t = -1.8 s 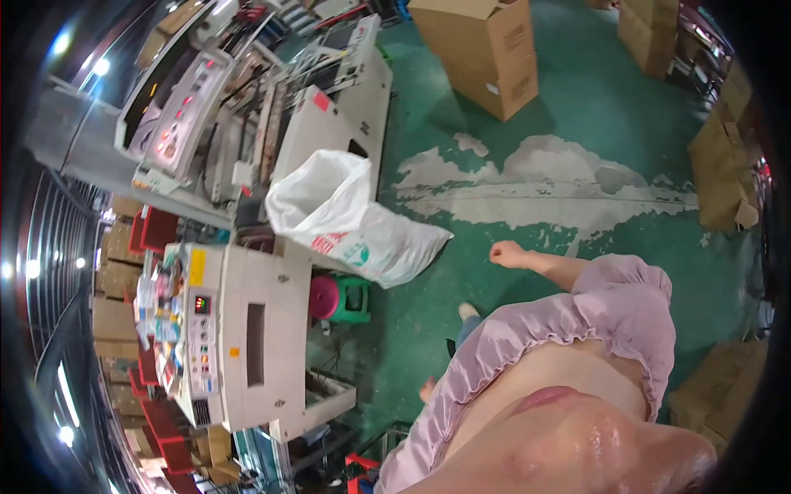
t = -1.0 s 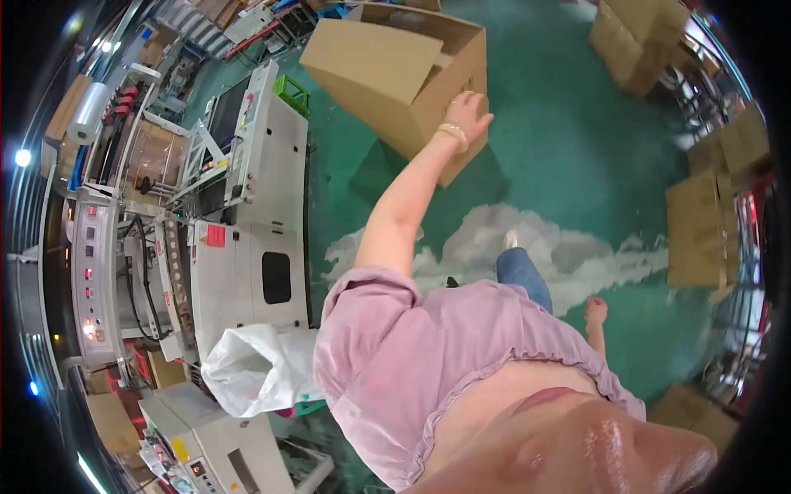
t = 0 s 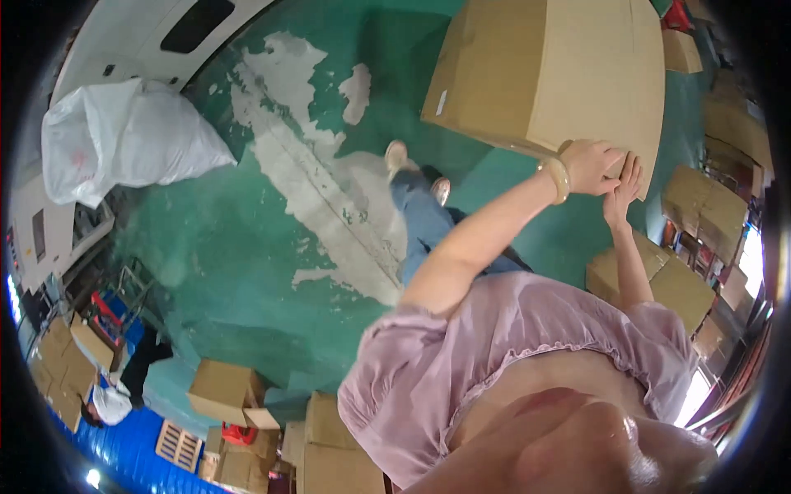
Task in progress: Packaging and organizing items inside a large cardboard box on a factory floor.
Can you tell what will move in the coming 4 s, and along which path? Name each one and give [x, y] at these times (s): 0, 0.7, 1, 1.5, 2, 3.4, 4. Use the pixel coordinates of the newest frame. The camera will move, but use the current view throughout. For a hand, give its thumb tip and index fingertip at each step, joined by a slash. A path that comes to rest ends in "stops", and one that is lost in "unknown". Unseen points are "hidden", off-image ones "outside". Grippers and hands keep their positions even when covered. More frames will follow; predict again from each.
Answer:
large cardboard box full of packets: [575, 74] [653, 85] [629, 81] [603, 106] [689, 165] [605, 101] [568, 64]
left hand: [613, 197]/[617, 166] [612, 174]/[615, 129] [592, 146]/[587, 100] [604, 146]/[594, 100] [681, 166]/[675, 137] [472, 101]/[438, 64] [496, 102]/[466, 77]
right hand: [608, 176]/[631, 155] [595, 197]/[608, 174] [638, 170]/[639, 162] [603, 176]/[599, 169] [634, 182]/[632, 175] [689, 182]/[697, 160] [611, 160]/[625, 138]

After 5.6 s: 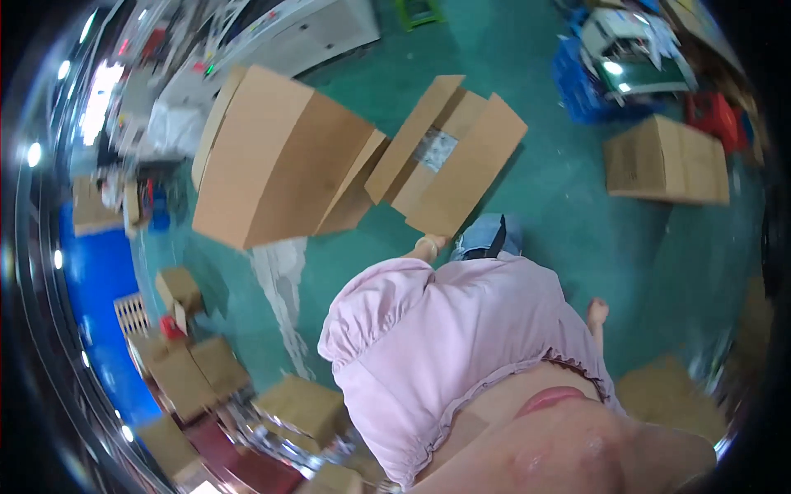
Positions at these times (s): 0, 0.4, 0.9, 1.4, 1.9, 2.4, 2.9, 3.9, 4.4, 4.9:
green plastic stool: [418, 12] [418, 12] [418, 12] [418, 12] [418, 12] [418, 12] [418, 12] outside outside outside
left hand: [450, 239]/[442, 242] [487, 195]/[479, 200] [459, 91]/[449, 96] [476, 118]/[475, 125] [384, 27]/[383, 33] [400, 98]/[395, 99] [399, 37]/[400, 42] [486, 28]/[487, 32] outside [512, 4]/[513, 10]
right hand: [593, 299]/[591, 301] [611, 148]/[609, 149] [619, 112]/[619, 112] outside outside/[519, 0] outside outside outside outside outside

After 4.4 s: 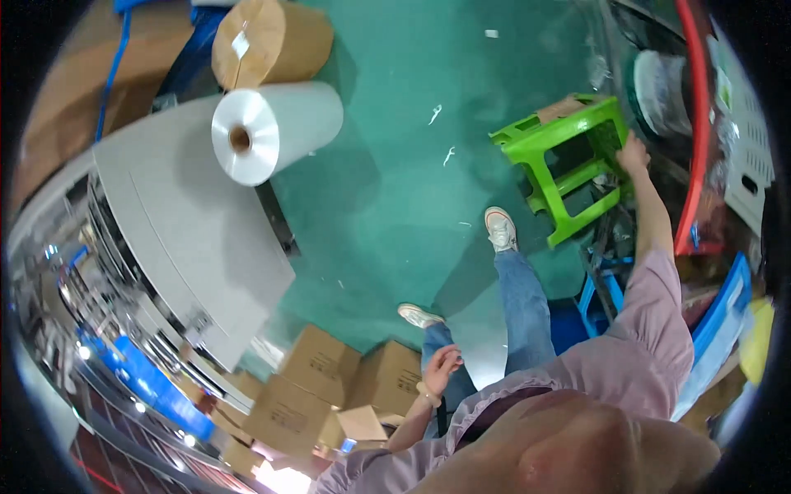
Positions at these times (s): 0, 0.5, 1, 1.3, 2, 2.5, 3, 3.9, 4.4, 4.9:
open cardboard box with packets: [387, 385] [387, 385] [387, 385] [387, 385] [399, 387] [393, 376] [350, 343] [322, 335] [297, 461] [297, 461]
green plastic stool: [569, 161] [545, 155] [534, 180] [474, 275] stops
left hand: [451, 355]/[452, 347] [469, 363]/[470, 357] [461, 390]/[464, 382] [429, 410]/[432, 404] [425, 426]/[430, 424] [430, 401]/[437, 397] [368, 304]/[380, 298] [405, 390]/[407, 382] [283, 455]/[276, 458] [331, 472]/[329, 473]
right hand: [616, 153]/[629, 134] [597, 136]/[592, 98] [519, 165]/[514, 143] [416, 338]/[415, 327] [368, 401]/[374, 401] [338, 373]/[341, 376] [263, 299]/[263, 290] [297, 291]/[282, 286] [315, 426]/[314, 423] [282, 441]/[279, 440]

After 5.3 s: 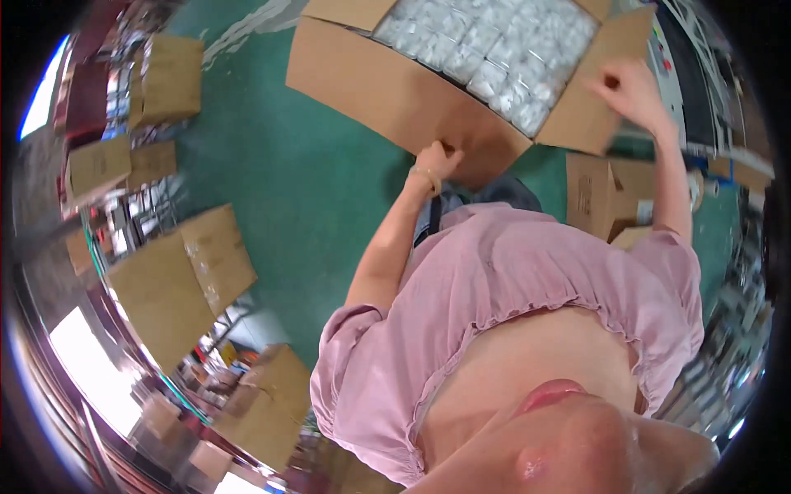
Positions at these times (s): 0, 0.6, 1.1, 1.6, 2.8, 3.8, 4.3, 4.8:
large cardboard box full of packets: [476, 68] [488, 63] [486, 41] stops
red and white product packet: hidden [506, 89] [540, 52] [538, 59] [529, 53] [522, 34] [524, 45] [524, 58]
left hand: [467, 156]/[444, 147] [474, 152]/[455, 138] [488, 118]/[464, 75] [538, 119]/[520, 70] [534, 105]/[510, 59] [462, 28]/[521, 37] [466, 33]/[522, 42] [464, 35]/[516, 53]
right hand: [594, 91]/[604, 92] [502, 93]/[511, 64] [567, 66]/[568, 34] [584, 83]/[547, 12] [577, 77]/[541, 2] [552, 17]/outside [554, 22]/outside [555, 48]/[552, 17]

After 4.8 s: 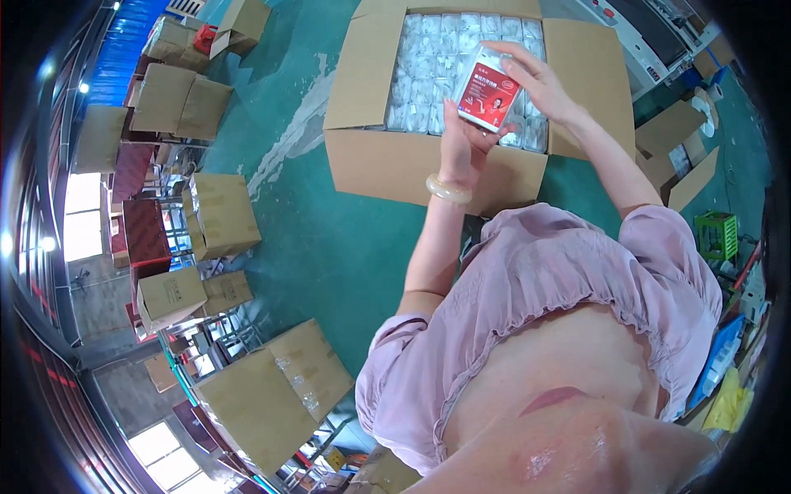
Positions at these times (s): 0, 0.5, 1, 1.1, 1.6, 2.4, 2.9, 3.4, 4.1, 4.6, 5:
large cardboard box full of packets: [467, 93] [467, 93] [467, 93] [467, 93] [472, 84] [449, 87] [459, 130] [448, 104] [434, 83] [449, 105] [457, 116]
red and white product packet: [489, 90] [486, 117] hidden hidden hidden hidden hidden hidden hidden hidden hidden
left hand: [440, 98]/[483, 90] [420, 145]/[422, 140] [417, 182]/[415, 179] [402, 174]/[395, 172] [384, 114]/[371, 94] [329, 130]/[325, 130] [399, 206]/[388, 186] [353, 226]/[382, 188] [366, 173]/[336, 174] [344, 143]/[335, 149] [339, 127]/[326, 142]
right hand: [503, 67]/[486, 45] [510, 109]/[482, 94] [542, 112]/[540, 84] [584, 122]/[602, 99] [592, 154]/[595, 136] [555, 129]/[555, 119] [566, 160]/[560, 134] [563, 131]/[557, 121] [525, 41]/[535, 40] [529, 34]/[523, 27] [555, 66]/[547, 73]

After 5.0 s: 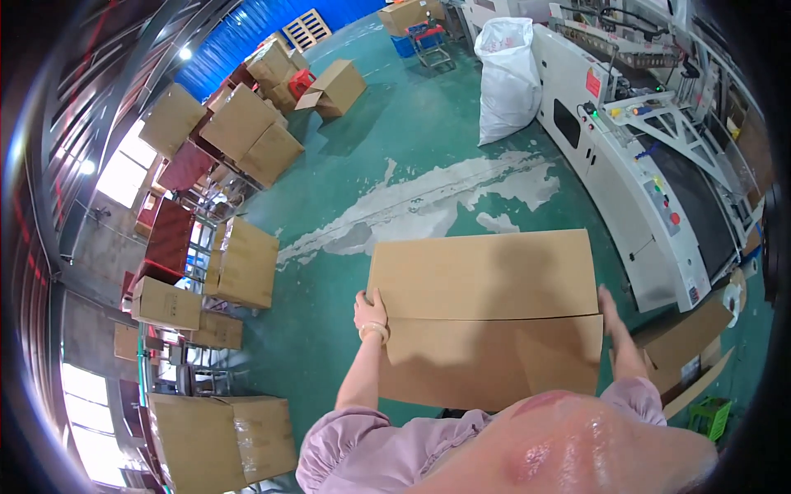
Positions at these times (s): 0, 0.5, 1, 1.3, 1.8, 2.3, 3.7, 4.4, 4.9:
large cardboard box full of packets: [486, 319] [472, 325] [452, 358] [448, 350] [470, 349] [512, 387] [669, 377] [722, 345] hidden
left hand: [373, 293]/[356, 297] [359, 291]/[350, 302] [355, 288]/[345, 293] [349, 277]/[343, 286] [376, 287]/[365, 292] [400, 347]/[399, 347] [596, 431]/[578, 433] [673, 371]/[650, 379] [710, 421]/[710, 415]

